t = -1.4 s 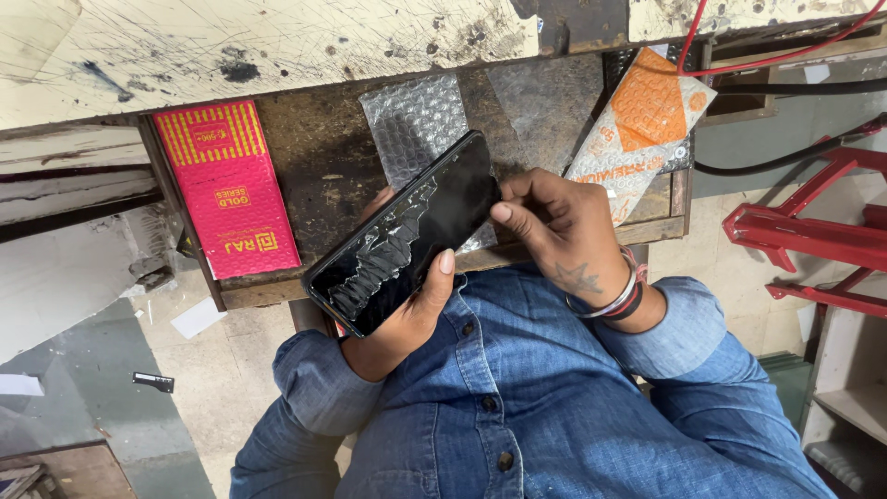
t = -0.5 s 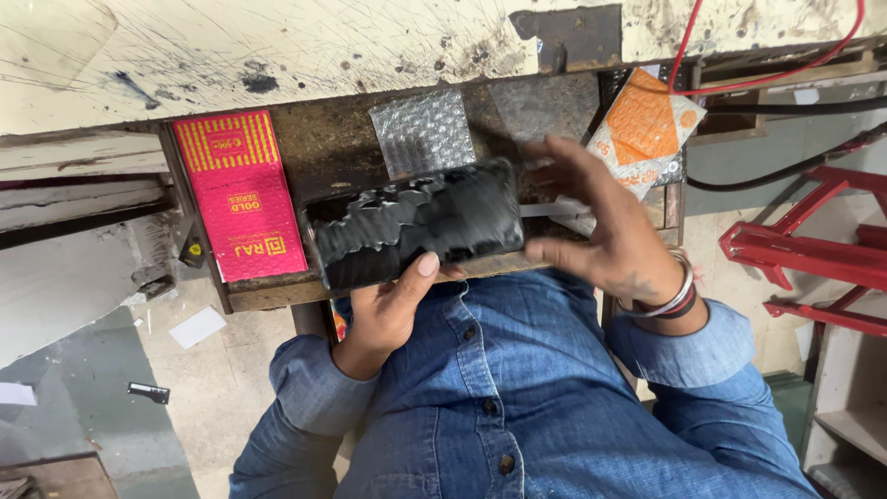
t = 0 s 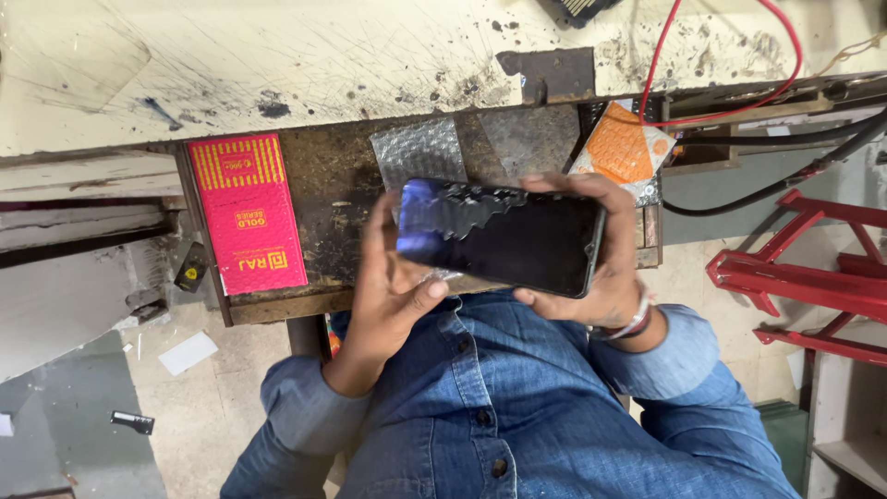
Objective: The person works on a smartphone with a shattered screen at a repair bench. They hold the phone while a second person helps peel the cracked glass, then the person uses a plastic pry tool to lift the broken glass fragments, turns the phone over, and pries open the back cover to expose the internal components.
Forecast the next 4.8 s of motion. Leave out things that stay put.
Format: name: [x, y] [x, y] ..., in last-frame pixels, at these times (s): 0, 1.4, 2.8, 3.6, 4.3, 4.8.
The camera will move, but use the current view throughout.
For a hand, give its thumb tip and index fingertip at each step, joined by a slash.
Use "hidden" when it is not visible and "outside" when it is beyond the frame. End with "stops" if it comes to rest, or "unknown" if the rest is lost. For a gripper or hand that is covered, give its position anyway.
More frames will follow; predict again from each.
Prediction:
black smartphone body: [499, 237] [425, 218] [398, 217] stops
cracked phone screen panel: [498, 237] [439, 216] hidden hidden hidden hidden
left hand: [442, 285]/[397, 208] [468, 256]/[420, 170] [398, 218]/[399, 194] [380, 215]/[407, 201] [379, 216]/[404, 200] [387, 218]/[403, 199]
right hand: [515, 294]/[572, 181] [455, 273]/[398, 158] [493, 296]/[500, 251] [472, 302]/[485, 240] [463, 315]/[480, 238] [464, 315]/[489, 236]

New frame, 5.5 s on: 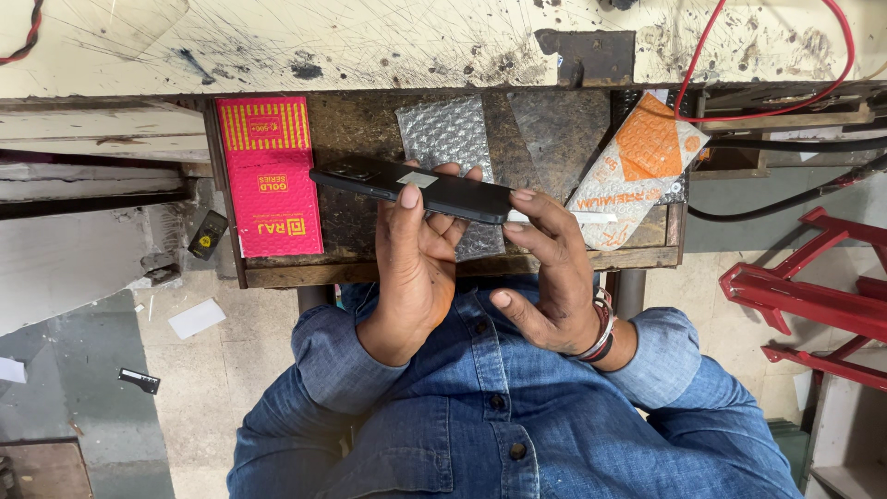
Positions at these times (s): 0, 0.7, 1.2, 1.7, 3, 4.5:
black smartphone body: [412, 190] [409, 189] [410, 188] [413, 185] [511, 186] [516, 183]
cracked phone screen panel: hidden hidden hidden [408, 216] [495, 195] [478, 222]
left hand: [405, 194]/[418, 167] [409, 198]/[414, 167] [407, 196]/[414, 167] [432, 202]/[406, 160] [527, 242]/[454, 149] [511, 253]/[444, 170]
right hand: [491, 294]/[508, 229] [493, 293]/[507, 235] [489, 292]/[502, 231] [502, 266]/[516, 238] [516, 227]/[515, 203] [521, 224]/[533, 208]

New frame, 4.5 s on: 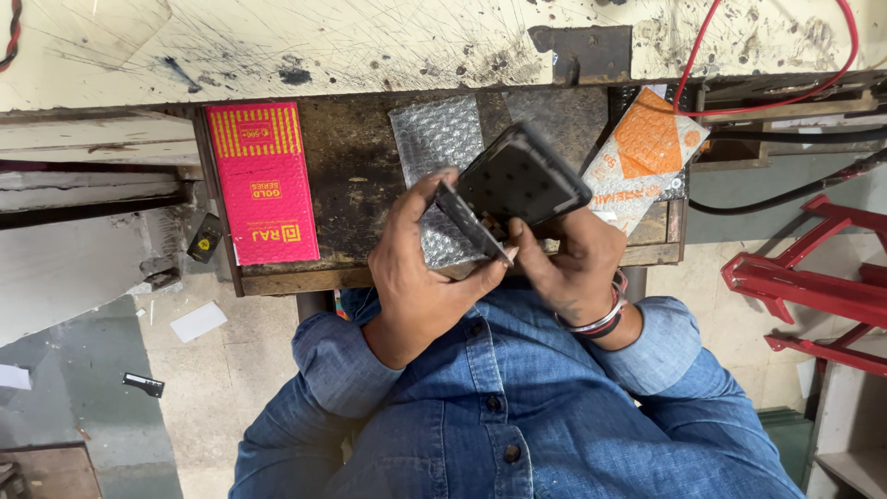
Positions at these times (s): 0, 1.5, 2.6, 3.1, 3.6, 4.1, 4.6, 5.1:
black smartphone body: [513, 183] [478, 195] [469, 192] [447, 199] [459, 203] [453, 187] [433, 203] [397, 171]
cracked phone screen panel: [474, 225] [470, 253] [495, 182] [507, 163] [496, 188] [495, 178] [497, 197] [458, 205]
left hand: [508, 255]/[438, 173] [480, 272]/[423, 175] [481, 248]/[441, 140] [434, 253]/[397, 171] [414, 254]/[393, 176] [422, 245]/[365, 138] [452, 250]/[418, 143] [363, 217]/[421, 118]
right hand: [519, 224]/[530, 208] [478, 236]/[478, 203] [572, 149]/[561, 144] [578, 129]/[585, 107] [512, 230]/[466, 143] [497, 222]/[474, 124] [496, 251]/[477, 143] [451, 276]/[448, 177]

